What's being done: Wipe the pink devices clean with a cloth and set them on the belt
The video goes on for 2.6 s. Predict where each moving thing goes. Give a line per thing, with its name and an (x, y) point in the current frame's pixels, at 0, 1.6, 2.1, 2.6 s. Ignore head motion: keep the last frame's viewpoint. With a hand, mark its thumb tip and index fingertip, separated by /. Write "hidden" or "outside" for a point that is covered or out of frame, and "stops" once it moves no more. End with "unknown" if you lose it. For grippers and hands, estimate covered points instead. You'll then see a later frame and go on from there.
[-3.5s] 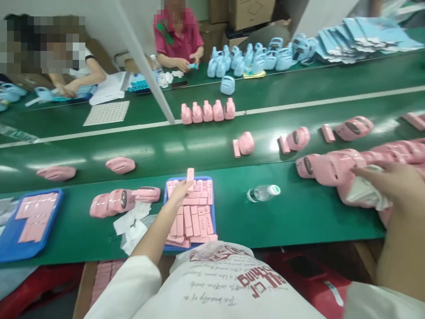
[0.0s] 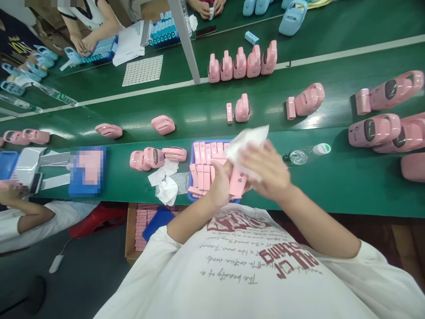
white wiping cloth: (247, 147) (248, 139) (326, 168) (286, 162)
pink stick microphone: (238, 180) (241, 174) (243, 159) (257, 165)
left hand: (207, 155)/(252, 155) (222, 146)/(255, 165) (233, 143)/(256, 156) (248, 150)/(269, 156)
right hand: (248, 176)/(237, 160) (247, 181)/(239, 160) (348, 144)/(319, 143) (305, 157)/(292, 139)

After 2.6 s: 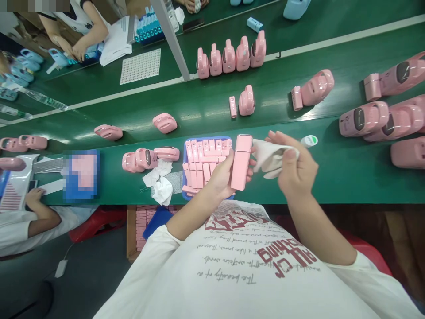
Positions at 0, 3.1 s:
pink stick microphone: (241, 162) (209, 116)
pink speaker with handle: (165, 123) (167, 185)
left hand: (235, 147)/(255, 152) (165, 184)/(167, 185)

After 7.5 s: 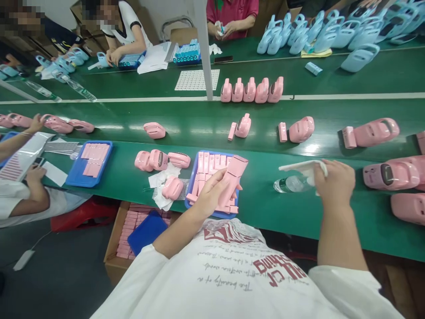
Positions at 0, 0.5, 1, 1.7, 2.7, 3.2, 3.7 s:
white wiping cloth: (304, 169) (217, 154) (220, 172) (224, 141) (241, 148) (277, 155) (270, 154)
pink stick microphone: (232, 180) (227, 184) (232, 156) (226, 183) (232, 170) (235, 163) (239, 166)
left hand: (229, 177)/(238, 176) (200, 159)/(238, 161) (193, 160)/(234, 154) (216, 155)/(236, 161) unknown
right hand: (318, 166)/(316, 172) (239, 176)/(230, 157) (235, 193)/(222, 180) (232, 184)/(221, 165) (240, 192)/(232, 168) (292, 166)/(281, 153) (282, 160)/(272, 147)

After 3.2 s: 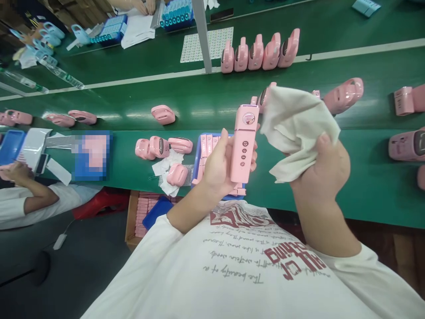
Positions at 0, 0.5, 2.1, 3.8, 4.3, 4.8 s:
white wiping cloth: (297, 128) (287, 128) (424, 166) (395, 157) (329, 108) (226, 119)
pink stick microphone: (244, 144) (246, 146) (284, 166) (258, 154) (219, 127) (211, 115)
pink speaker with handle: (408, 145) (408, 145) (408, 145) (398, 140) (305, 91) (228, 108)
left hand: (225, 124)/(256, 127) (233, 127)/(259, 141) (368, 156)/(353, 158) (275, 141)/(285, 142) (219, 123)/(218, 124) (196, 113)/(195, 104)
right hand: (316, 141)/(303, 126) (304, 134)/(290, 119) outside (403, 127)/(409, 139) (316, 89)/(324, 90) (223, 107)/(227, 111)

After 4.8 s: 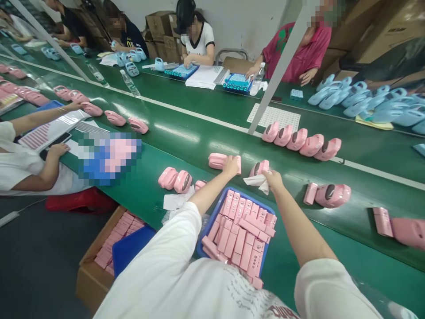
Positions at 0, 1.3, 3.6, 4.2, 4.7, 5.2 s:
white wiping cloth: (258, 182) outside hidden (409, 300) outside (389, 314)
clear plastic bottle: (385, 303) (385, 303) hidden (381, 312) stops
pink stick microphone: (238, 165) (250, 164) stops
pink speaker with handle: (218, 161) (162, 209) (171, 223) stops
left hand: (232, 163)/(233, 154) (160, 205)/(157, 206) outside/(369, 318) outside (300, 271)/(368, 313) (355, 298)/outside
right hand: (260, 170)/(261, 174) (408, 275)/(404, 254) unknown

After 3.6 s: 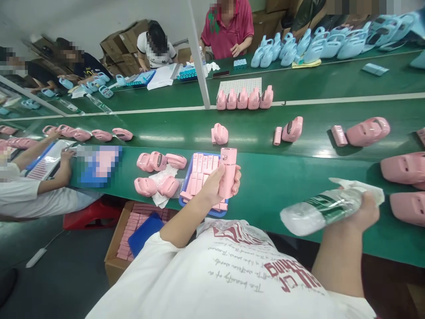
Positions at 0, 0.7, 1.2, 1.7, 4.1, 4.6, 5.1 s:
white wiping cloth: hidden (302, 168) (229, 185) (272, 173) (234, 205) (239, 215) (230, 184)
pink stick microphone: (227, 172) (242, 183) (245, 170) (231, 174) (214, 181) (211, 192) (233, 207)
left hand: (225, 163)/(239, 169) (237, 180)/(246, 181) (205, 163)/(242, 168) (222, 157)/(238, 179) (212, 170)/(220, 174) (208, 177)/(219, 182) (244, 191)/(250, 195)

